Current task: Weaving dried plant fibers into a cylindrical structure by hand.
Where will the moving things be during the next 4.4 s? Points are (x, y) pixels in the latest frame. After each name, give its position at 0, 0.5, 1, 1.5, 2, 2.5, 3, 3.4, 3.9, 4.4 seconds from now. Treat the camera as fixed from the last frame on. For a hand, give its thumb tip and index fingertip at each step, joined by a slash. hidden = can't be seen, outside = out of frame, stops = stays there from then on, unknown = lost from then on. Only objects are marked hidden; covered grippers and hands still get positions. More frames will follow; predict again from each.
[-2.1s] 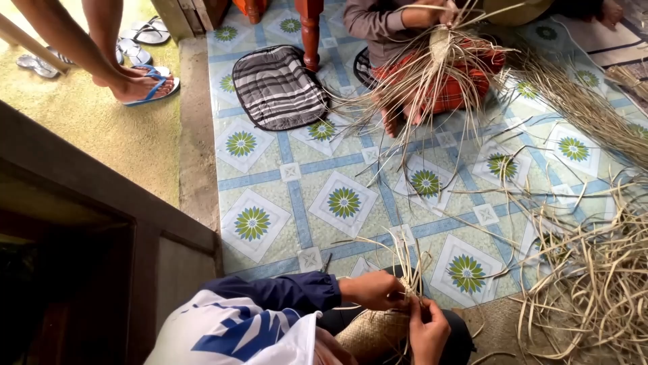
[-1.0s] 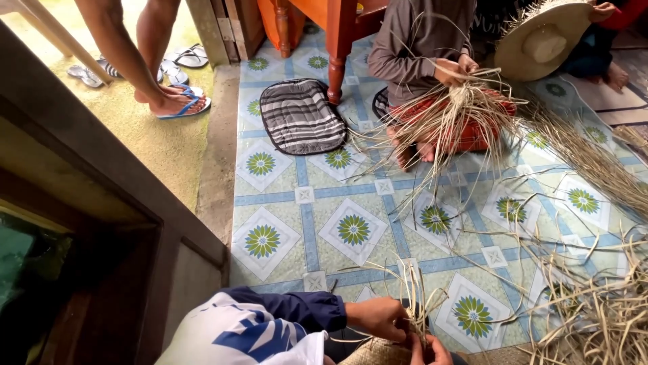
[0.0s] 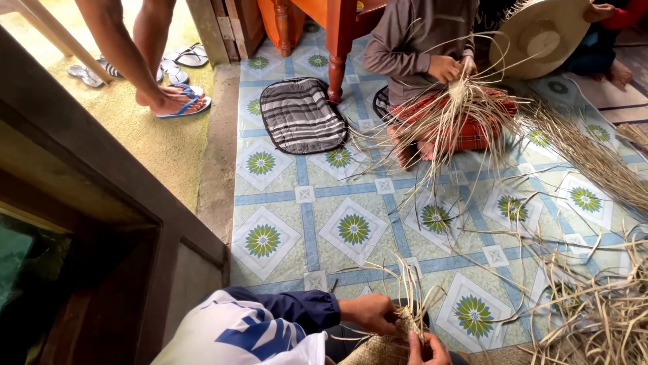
woven fiber cylinder: (385, 349) (388, 343) (386, 340) (385, 341) (381, 341) (379, 341) (377, 352) (376, 359) (380, 355) (379, 349)
left hand: (392, 331)/(383, 333) (388, 327)/(383, 331) (384, 321)/(378, 326) (390, 322)/(390, 323) (394, 321)/(394, 321) (392, 321)/(396, 324) (401, 330)/(402, 329) (406, 336)/(410, 338) (408, 333)/(409, 333) (403, 332)/(403, 336)
right hand: (413, 337)/(416, 340) (414, 336)/(418, 338) (424, 338)/(424, 329) (427, 338)/(425, 332) (405, 333)/(411, 330) (406, 330)/(415, 326) (409, 336)/(413, 330) (417, 340)/(421, 333) (413, 339)/(416, 333) (406, 338)/(410, 329)

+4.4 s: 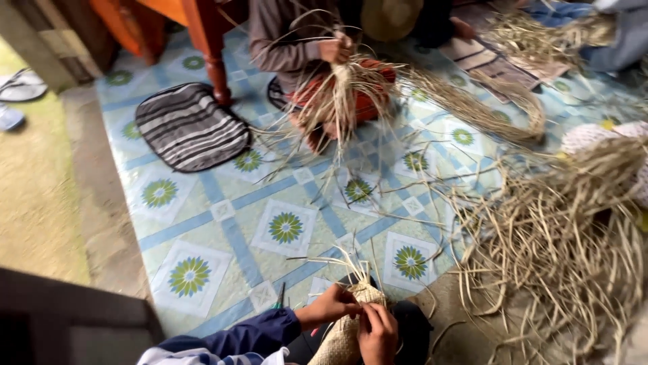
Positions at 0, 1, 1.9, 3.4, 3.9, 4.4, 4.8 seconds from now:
woven fiber cylinder: (342, 335) (346, 343) (353, 315) (358, 310) (359, 310) (351, 323) (352, 337)
left hand: (357, 310)/(359, 313) (352, 322)/(357, 327) (354, 313)/(357, 317) (358, 301)/(358, 305) (355, 306)/(354, 310) stops
right hand: (361, 314)/(361, 304) (367, 326)/(363, 336) (358, 309)/(360, 318) unknown

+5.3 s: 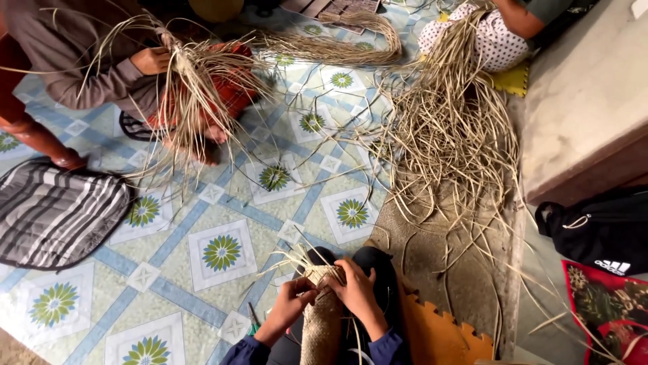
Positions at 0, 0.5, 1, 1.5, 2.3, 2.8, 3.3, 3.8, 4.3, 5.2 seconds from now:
woven fiber cylinder: (322, 322) (312, 328) (314, 328) (310, 333) (314, 329) (315, 313) (309, 307) (310, 308) (306, 317) (305, 313)
small thin weaving pick: hidden hidden hidden hidden hidden hidden hidden (338, 257) (341, 258) (349, 272)
left hand: (313, 295)/(317, 296) (311, 291)/(318, 289) (317, 292)/(321, 293) (318, 286)/(320, 290) (314, 282)/(318, 282) (317, 270)/(319, 269) (304, 266)/(309, 254) (309, 276)/(312, 274) (315, 278)/(318, 271) (297, 256)/(297, 253)
right hand: (326, 278)/(336, 265) (314, 273)/(316, 270) (331, 282)/(329, 272) (327, 277)/(326, 272) (322, 289)/(329, 284) (342, 260)/(342, 268) (321, 270)/(330, 259) (326, 264)/(330, 257) (329, 266)/(334, 260) (326, 269)/(334, 271)

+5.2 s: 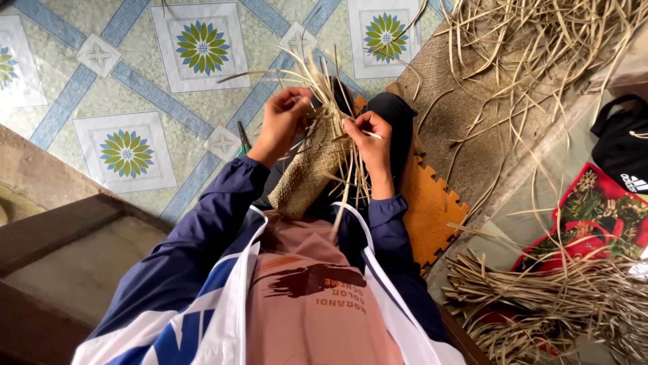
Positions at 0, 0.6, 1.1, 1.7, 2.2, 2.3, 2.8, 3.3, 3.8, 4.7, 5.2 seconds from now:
woven fiber cylinder: (309, 167) (309, 168) (311, 170) (311, 167) (316, 163) stops
small thin weaving pick: (371, 134) (364, 132) (353, 127) (366, 118) (366, 122) (369, 122) (375, 120) (357, 118) (371, 123) (365, 130) (366, 127)
left hand: (309, 99)/(310, 94) (308, 137)/(312, 130) (321, 131)/(330, 131) (320, 126)/(329, 130) (323, 127)/(335, 129) (323, 133)/(334, 129) (329, 135)/(340, 132) (324, 128)/(336, 122) (327, 129)/(339, 123) (336, 123)/(335, 130) (329, 134)/(342, 131)
right hand: (343, 123)/(353, 128) (344, 133)/(346, 127) (339, 129)/(339, 111) (350, 120)/(351, 116) (351, 122)/(353, 114) (353, 121)/(356, 113) (355, 122)/(359, 113) (344, 120)/(354, 122) (357, 117)/(360, 125) (349, 120)/(355, 122) (350, 119)/(356, 121)

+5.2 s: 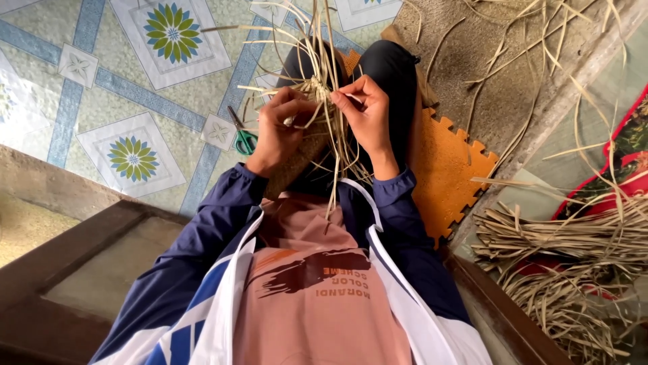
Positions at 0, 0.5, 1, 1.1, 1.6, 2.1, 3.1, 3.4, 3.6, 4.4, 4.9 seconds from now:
woven fiber cylinder: (306, 148) (301, 150) (309, 146) (309, 146) (314, 148) (316, 154) (306, 159) (299, 160) stops
left hand: (311, 115)/(323, 111) (309, 114)/(317, 106) (323, 117)/(320, 107) (326, 117)/(320, 106) (321, 116)/(321, 109) (314, 115)/(319, 110) (329, 99)/(314, 101) (320, 96)/(317, 95) (316, 96)/(314, 89) (315, 108)/(311, 98) (307, 102)/(304, 95)
right hand: (333, 94)/(341, 93) (343, 100)/(328, 94) (341, 101)/(340, 96) (343, 101)/(343, 94) (347, 104)/(350, 96) (347, 100)/(349, 90) (339, 102)/(338, 88) (328, 100)/(329, 84) (322, 93)/(326, 86) (321, 125)/(316, 125) (304, 146)/(303, 146)

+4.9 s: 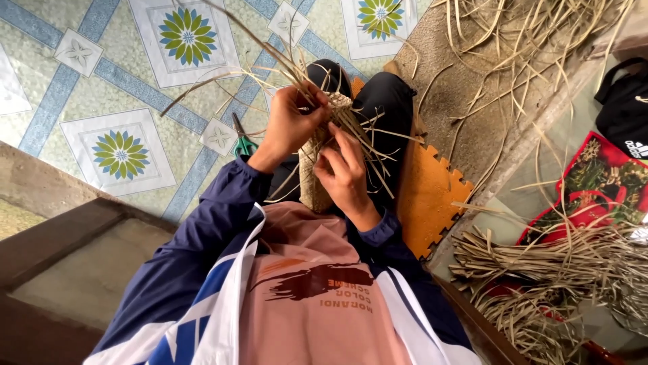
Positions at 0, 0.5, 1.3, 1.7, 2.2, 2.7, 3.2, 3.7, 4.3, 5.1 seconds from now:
woven fiber cylinder: (316, 162) (316, 160) (325, 161) (326, 158) (327, 153) (328, 154) (329, 154) (330, 157) (328, 160) (322, 159)
left hand: (329, 111)/(328, 104) (334, 115)/(332, 107) (329, 128)/(321, 132) (325, 124)/(327, 132) (323, 121)/(327, 119) (319, 118)/(330, 120) (326, 121)/(329, 125) (328, 125)/(331, 128) (333, 123)/(337, 122) (351, 130)/(338, 129)
right hand: (322, 152)/(322, 151) (314, 155)/(316, 153) (331, 119)/(345, 109) (340, 106)/(347, 106) (344, 110)/(351, 110) (345, 116)/(345, 109) (346, 114)/(346, 105) (344, 119)/(345, 109) (352, 104)/(348, 94) (351, 111)/(348, 107)

